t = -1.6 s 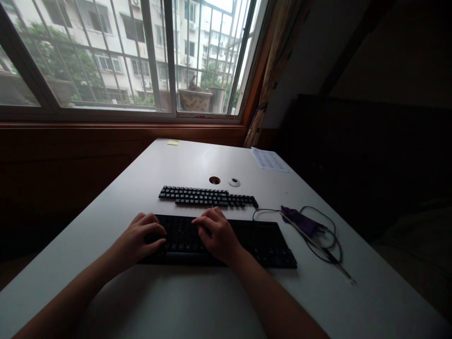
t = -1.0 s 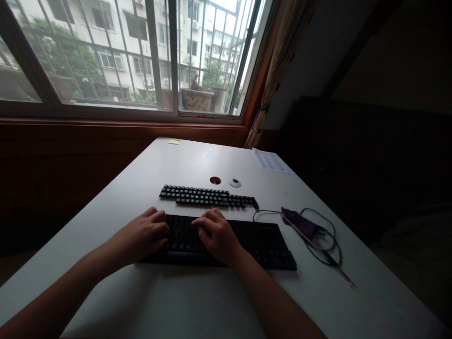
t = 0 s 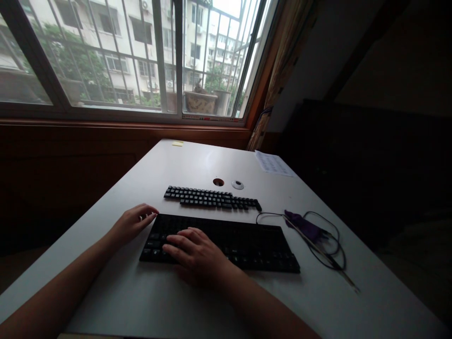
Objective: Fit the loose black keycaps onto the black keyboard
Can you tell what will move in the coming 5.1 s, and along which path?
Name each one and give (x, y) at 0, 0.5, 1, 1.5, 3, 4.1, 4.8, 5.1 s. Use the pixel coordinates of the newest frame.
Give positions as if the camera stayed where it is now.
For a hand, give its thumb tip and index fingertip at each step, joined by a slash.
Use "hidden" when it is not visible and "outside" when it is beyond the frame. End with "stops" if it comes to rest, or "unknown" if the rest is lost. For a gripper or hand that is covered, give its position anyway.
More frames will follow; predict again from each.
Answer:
left hand: (157, 215)/(158, 216) (156, 216)/(159, 215) (156, 215)/(159, 215) (156, 216)/(159, 214) (157, 216)/(159, 213) (164, 211)/(166, 209) (180, 205)/(186, 200) (181, 205)/(185, 201)
right hand: (173, 269)/(163, 248) (173, 267)/(165, 245) (174, 267)/(167, 243) (174, 267)/(165, 242) (172, 266)/(160, 246) (190, 242)/(183, 227) (214, 217)/(209, 208) (213, 218)/(207, 208)

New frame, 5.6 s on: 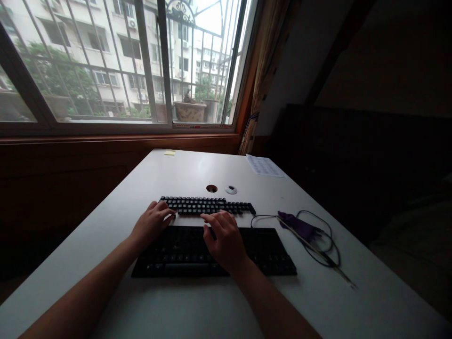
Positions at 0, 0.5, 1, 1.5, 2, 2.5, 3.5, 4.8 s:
black keycap: (174, 214) (173, 217) (172, 217) (173, 244) (173, 246) (172, 248) hidden hidden
left hand: (172, 217)/(176, 215) (170, 219)/(173, 218) (172, 219)/(172, 218) (169, 247)/(169, 243) (171, 250)/(169, 247) (171, 250)/(168, 248) (157, 228)/(155, 227) (154, 230)/(152, 229)
right hand: (207, 226)/(200, 217) (206, 227)/(200, 218) (206, 227)/(200, 218) (206, 226)/(200, 219) (204, 229)/(198, 223) (202, 232)/(196, 230) (178, 278)/(165, 255) (177, 278)/(170, 253)

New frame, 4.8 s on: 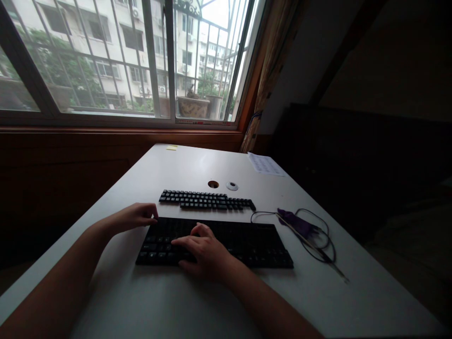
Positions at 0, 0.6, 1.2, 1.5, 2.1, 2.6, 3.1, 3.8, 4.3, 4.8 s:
left hand: (157, 222)/(155, 221) (158, 222)/(155, 221) (158, 221)/(154, 220) (157, 220)/(154, 220) (158, 220)/(152, 220) (158, 220)/(152, 220) (158, 220)/(152, 220) (158, 220)/(152, 220) (158, 220)/(152, 220) (173, 211)/(178, 205)
right hand: (179, 266)/(173, 244) (179, 265)/(171, 239) (179, 263)/(170, 243) (179, 263)/(169, 243) (180, 262)/(172, 243) (179, 262)/(172, 246) (181, 258)/(173, 256) (185, 265)/(179, 264) stops

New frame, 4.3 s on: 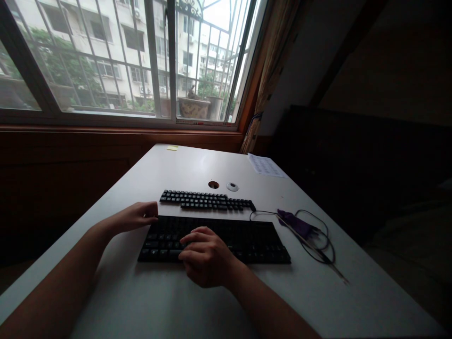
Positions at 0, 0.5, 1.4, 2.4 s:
left hand: (159, 220)/(153, 220) (174, 211)/(179, 205) (179, 213)/(185, 205) (181, 209)/(183, 209)
right hand: (186, 263)/(182, 263) (187, 263)/(182, 263) (190, 253)/(184, 251) (192, 249)/(186, 247)

